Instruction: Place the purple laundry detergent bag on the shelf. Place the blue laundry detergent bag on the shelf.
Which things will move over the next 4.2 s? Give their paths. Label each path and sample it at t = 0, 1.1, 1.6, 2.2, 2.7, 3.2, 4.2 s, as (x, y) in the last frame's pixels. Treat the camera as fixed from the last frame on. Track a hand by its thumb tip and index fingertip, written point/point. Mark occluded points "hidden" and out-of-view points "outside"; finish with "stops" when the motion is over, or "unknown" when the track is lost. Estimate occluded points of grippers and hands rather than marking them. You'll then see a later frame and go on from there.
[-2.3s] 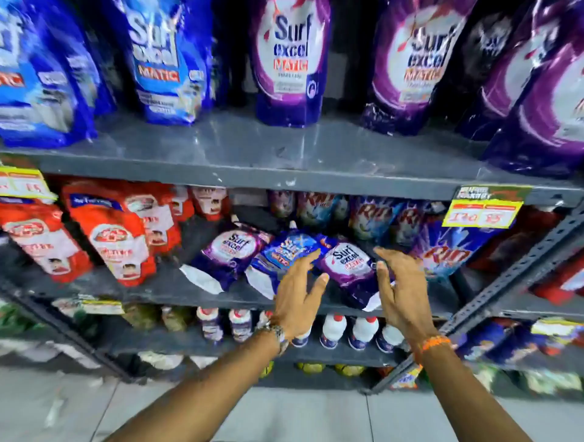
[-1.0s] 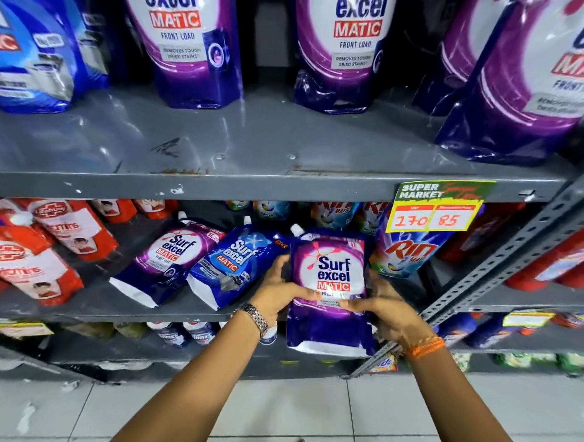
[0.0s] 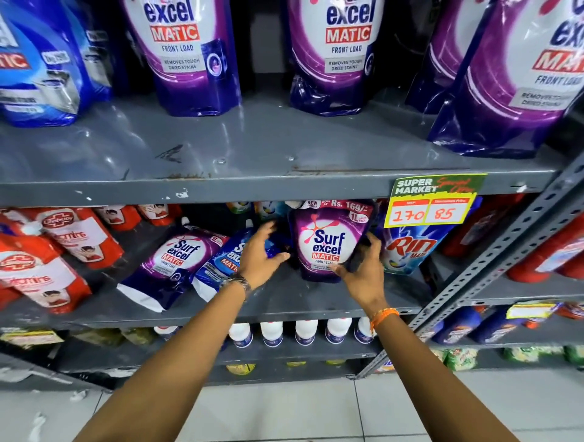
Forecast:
blue Surf Excel detergent pouch: (228, 262) (235, 272) (232, 240) (239, 238) (232, 235) stops
purple Surf Excel detergent pouch: (173, 265) (173, 265) (173, 265) (173, 265) (180, 266) (162, 277) (143, 233)
left hand: (288, 257)/(272, 225) (220, 291)/(214, 266) (222, 261)/(202, 221) (202, 254)/(175, 220) (158, 268)/(156, 265) (136, 296)/(139, 280) (125, 263)/(109, 235)
right hand: (332, 269)/(363, 237) (251, 274)/(254, 259) (256, 244)/(260, 222) (261, 254)/(272, 234) (198, 266)/(201, 264) (179, 271)/(190, 257) (167, 238)/(178, 219)

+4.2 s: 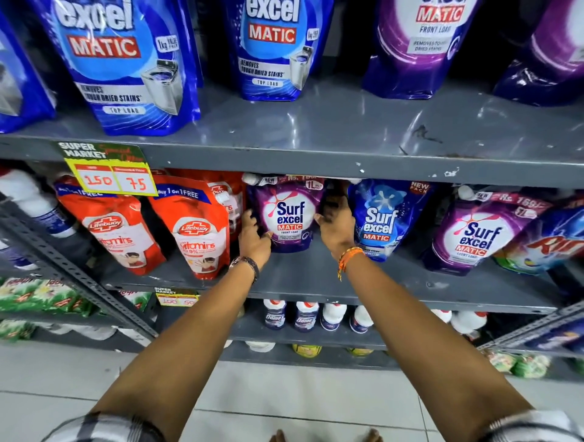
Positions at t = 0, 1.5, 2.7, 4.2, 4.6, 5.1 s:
purple Surf Excel detergent pouch: (478, 232) (460, 244) (277, 240) stops
blue Surf Excel detergent pouch: (381, 220) (381, 220) (381, 220) (394, 271) (402, 159) outside
purple Surf Excel detergent pouch: (288, 211) (281, 194) stops
left hand: (268, 239)/(251, 211) (422, 289)/(402, 250) (276, 288)/(262, 269) (360, 304)/(350, 246) unknown
right hand: (315, 218)/(325, 200) (446, 278)/(447, 255) (345, 270)/(355, 245) (399, 293)/(408, 272) (440, 191)/(431, 154) (335, 17)/outside

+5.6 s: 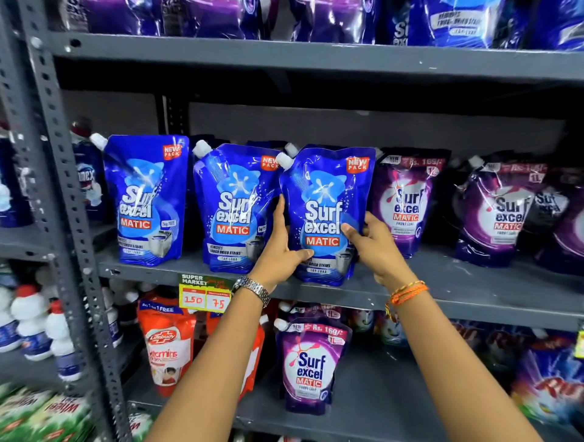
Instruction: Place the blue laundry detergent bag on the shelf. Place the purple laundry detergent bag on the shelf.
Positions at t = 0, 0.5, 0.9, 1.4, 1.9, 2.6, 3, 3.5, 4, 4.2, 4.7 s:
purple Surf Excel detergent pouch: (310, 365) (310, 365) (310, 365) (320, 366) (424, 369) (464, 205) (443, 220) (437, 219) stops
purple Surf Excel detergent pouch: (313, 313) (313, 313) (313, 313) (313, 313) (313, 313) (313, 313) (313, 313) (313, 313) (313, 313) (313, 313) (320, 336)
left hand: (310, 253)/(283, 196) (295, 353)/(291, 325) (302, 414)/(282, 366) (319, 423)/(291, 386) outside/(375, 385) (466, 275)/(417, 231) (440, 283)/(403, 245) (438, 290)/(394, 238) (356, 392)/(345, 355) (327, 401)/(297, 361) (311, 376)/(281, 344)
right hand: (343, 224)/(344, 215) (381, 319)/(380, 308) (328, 390)/(346, 366) (329, 390)/(332, 376) (426, 391)/(430, 387) (474, 220)/(477, 214) (456, 235)/(463, 230) (462, 237)/(464, 225) (476, 338)/(481, 339) (374, 359)/(383, 349) (323, 361)/(328, 338)

